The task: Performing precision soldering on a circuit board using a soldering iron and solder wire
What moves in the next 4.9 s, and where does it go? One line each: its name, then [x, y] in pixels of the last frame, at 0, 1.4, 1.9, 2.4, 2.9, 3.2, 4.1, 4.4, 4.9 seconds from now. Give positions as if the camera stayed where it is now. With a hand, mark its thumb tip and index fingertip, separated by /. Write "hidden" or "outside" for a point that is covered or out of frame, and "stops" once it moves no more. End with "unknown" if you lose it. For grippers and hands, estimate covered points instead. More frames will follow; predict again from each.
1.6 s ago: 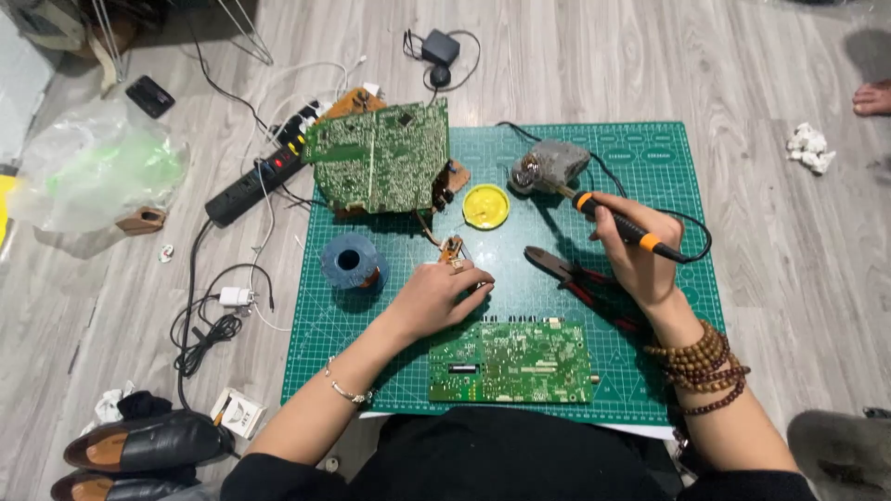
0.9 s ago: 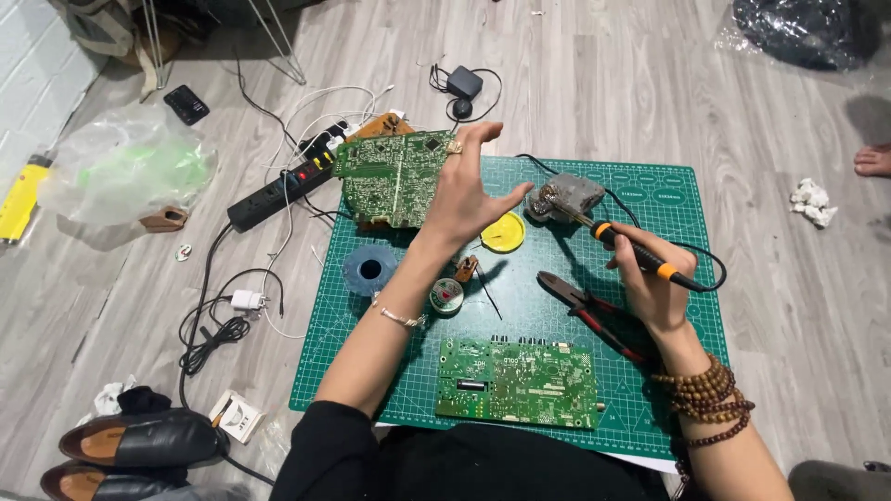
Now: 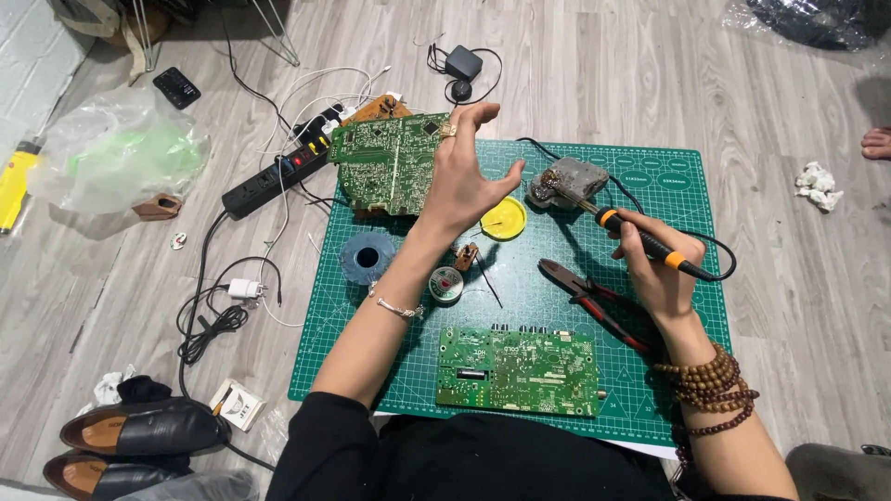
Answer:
left hand: [521, 161]/[498, 102] [515, 160]/[518, 152] [517, 154]/[520, 147] [508, 159]/[510, 151] [520, 246]/[522, 217] [521, 279]/[516, 277] outside outside outside
right hand: [630, 223]/[619, 211] [632, 222]/[622, 208] [631, 222]/[621, 209] [622, 216]/[614, 201] [627, 215]/[619, 204] [631, 225]/[618, 212] [630, 271]/[620, 276] unknown

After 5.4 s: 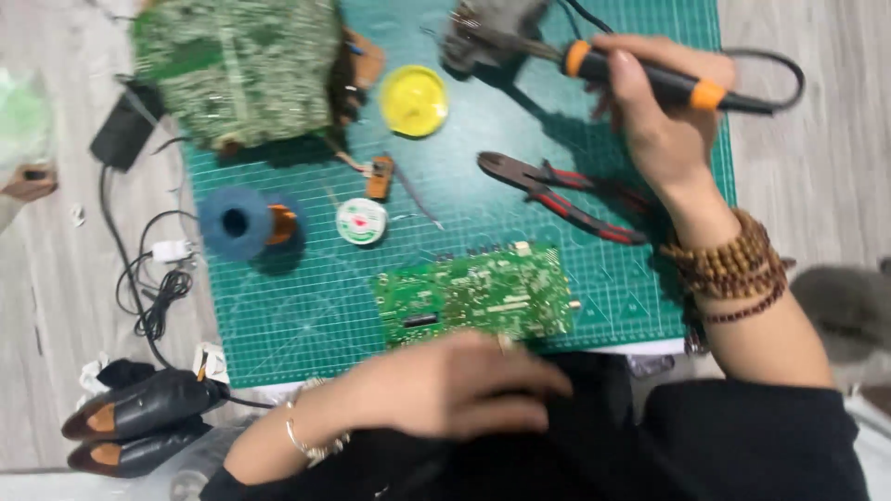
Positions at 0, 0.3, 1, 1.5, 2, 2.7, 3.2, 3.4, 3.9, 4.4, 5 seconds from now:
black and orange soldering iron: [582, 60] [575, 28] [552, 55] [555, 65] [622, 41] [622, 177] [576, 216] [584, 208] [632, 41] [622, 9] outside
left hand: [532, 422]/[556, 394] [440, 217]/[429, 195] [432, 200]/[424, 189] [422, 202]/[429, 182] [426, 203]/[423, 196] [431, 207]/[422, 204] [434, 206]/[424, 203] [433, 205]/[426, 200] [428, 206]/[421, 201] [438, 195]/[427, 186] outside
right hand: [615, 63]/[595, 42] [623, 18]/[600, 2] [589, 56]/[581, 30] [589, 74]/[580, 46] [689, 35]/[662, 22] [670, 113]/[642, 145] [612, 165]/[590, 176] [625, 154]/[600, 172] [709, 27]/[670, 23] outside outside/[664, 10]

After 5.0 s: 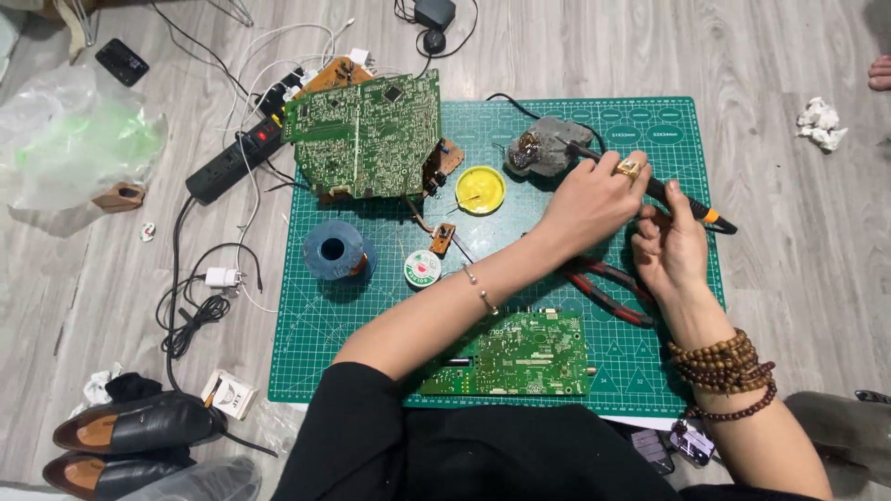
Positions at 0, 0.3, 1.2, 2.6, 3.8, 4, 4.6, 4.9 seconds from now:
black and orange soldering iron: [629, 174] [626, 172] [623, 194] stops
left hand: [630, 171]/[644, 162] [644, 168]/[641, 174] [628, 187]/[630, 174] [461, 235]/[458, 238] [467, 241]/[464, 235] [464, 240]/[463, 231] [449, 268]/[439, 259] [441, 310]/[443, 264]
right hand: [679, 181]/[664, 199] [670, 184]/[660, 204] [647, 228]/[655, 199] [571, 276]/[564, 264] [564, 279]/[560, 271] [569, 277]/[563, 269] [552, 289]/[545, 279] [534, 293]/[531, 294]

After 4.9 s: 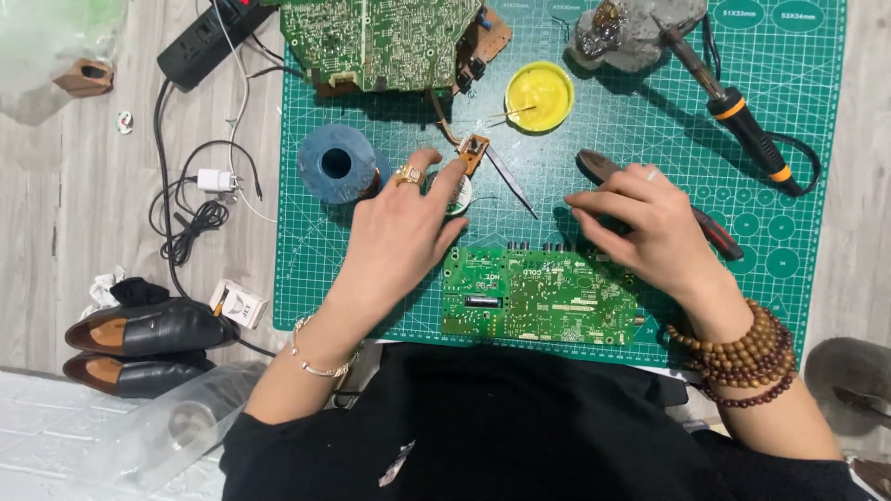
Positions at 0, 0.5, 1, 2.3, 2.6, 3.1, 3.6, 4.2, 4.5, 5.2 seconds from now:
small white solder wire spool: [457, 196] [479, 211] [519, 229] [418, 159] [428, 138] [474, 161] [497, 225] [483, 236] [488, 242] [467, 239]
left hand: [454, 221]/[459, 162] [484, 226]/[484, 184] [536, 247]/[544, 210] [372, 92]/[436, 119] [353, 87]/[426, 78] [488, 154]/[520, 113] [532, 222]/[548, 215] [512, 235]/[512, 230] [514, 246]/[517, 238] [498, 246]/[490, 245]
right hand: [575, 206]/[570, 206] [561, 223]/[558, 205] [568, 235]/[562, 233] [587, 199]/[590, 199] [576, 220]/[578, 227] [516, 300]/[514, 297] [593, 214]/[596, 202] [570, 246]/[560, 205] [552, 261]/[559, 257] [588, 208]/[587, 209]

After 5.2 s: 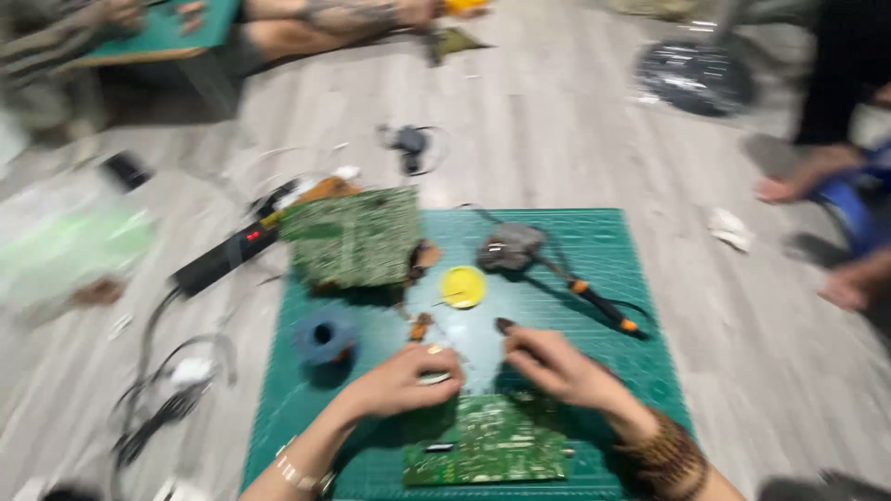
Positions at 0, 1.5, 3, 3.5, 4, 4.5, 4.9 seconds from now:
small white solder wire spool: [433, 377] [448, 373] [441, 401] [427, 390] [439, 393] [441, 392] [444, 403]
left hand: [455, 387]/[450, 391] [470, 380]/[473, 386] [462, 416]/[461, 418] [448, 406]/[446, 408] [468, 415]/[461, 408] [464, 393]/[465, 404] [458, 384]/[463, 402]
right hand: [511, 360]/[512, 362] [497, 380]/[487, 365] [484, 426]/[480, 418] [522, 382]/[525, 377] [485, 406]/[486, 407] [486, 398]/[489, 398] [486, 391]/[490, 391]

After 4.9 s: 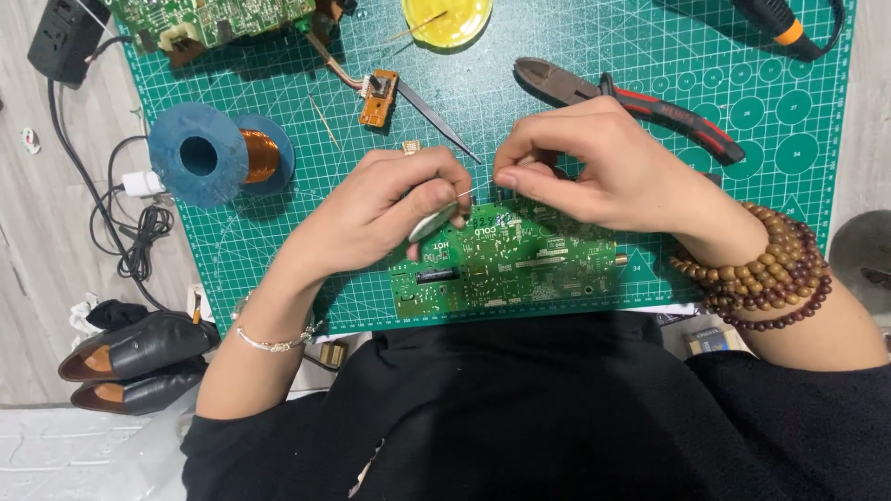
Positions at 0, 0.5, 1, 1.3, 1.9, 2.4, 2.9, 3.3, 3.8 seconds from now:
small white solder wire spool: [433, 220] [437, 193] [444, 191] [440, 190] [400, 162] [431, 185] [432, 194] [418, 184] [430, 218]
left hand: [451, 188]/[466, 208] [467, 198]/[480, 198] [458, 202]/[483, 162] [459, 213]/[472, 168] [424, 184]/[422, 136] [460, 206]/[473, 151] [458, 220]/[483, 177] [451, 202]/[464, 186] [462, 223]/[470, 201]
right hand: [502, 184]/[508, 181] [505, 182]/[509, 176] [512, 173]/[500, 188] [508, 188]/[497, 200] [554, 128]/[542, 134] [497, 185]/[500, 191] [508, 190]/[509, 200] [542, 157]/[543, 154] [607, 76]/[616, 66]

